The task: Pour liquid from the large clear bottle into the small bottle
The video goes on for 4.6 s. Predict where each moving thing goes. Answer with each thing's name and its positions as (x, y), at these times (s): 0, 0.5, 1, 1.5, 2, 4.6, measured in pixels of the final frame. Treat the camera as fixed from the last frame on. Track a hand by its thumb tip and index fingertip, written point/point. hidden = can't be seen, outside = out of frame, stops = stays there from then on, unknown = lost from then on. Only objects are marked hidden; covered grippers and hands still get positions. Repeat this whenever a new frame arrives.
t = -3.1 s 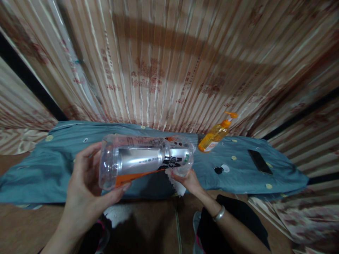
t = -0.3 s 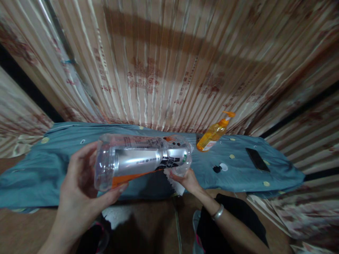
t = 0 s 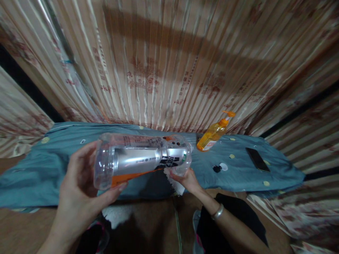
left hand: (127, 180)/(103, 142) (128, 178)/(98, 138) stops

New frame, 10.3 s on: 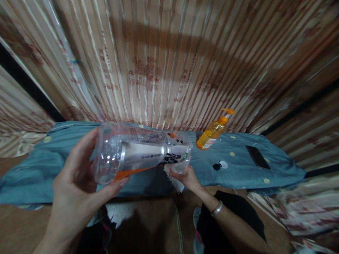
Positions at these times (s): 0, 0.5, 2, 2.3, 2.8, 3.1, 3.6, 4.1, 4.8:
large clear bottle with silver and orange label: (144, 150) (142, 148) (143, 147) (143, 146) (143, 143) (143, 143) (143, 142) (144, 141) (144, 139)
left hand: (133, 178)/(97, 130) (131, 175)/(100, 132) (132, 172)/(99, 128) (133, 172)/(100, 128) (132, 167)/(102, 126) (133, 167)/(100, 126) (132, 166)/(98, 124) (136, 165)/(100, 122) (135, 165)/(100, 123)

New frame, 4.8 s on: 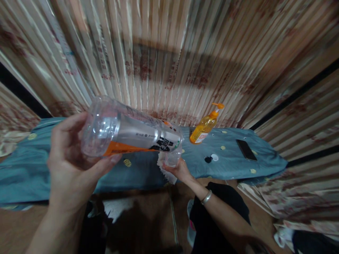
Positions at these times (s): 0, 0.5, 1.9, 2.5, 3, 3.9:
large clear bottle with silver and orange label: (133, 131) hidden (131, 126) (129, 124) (130, 123) (129, 119)

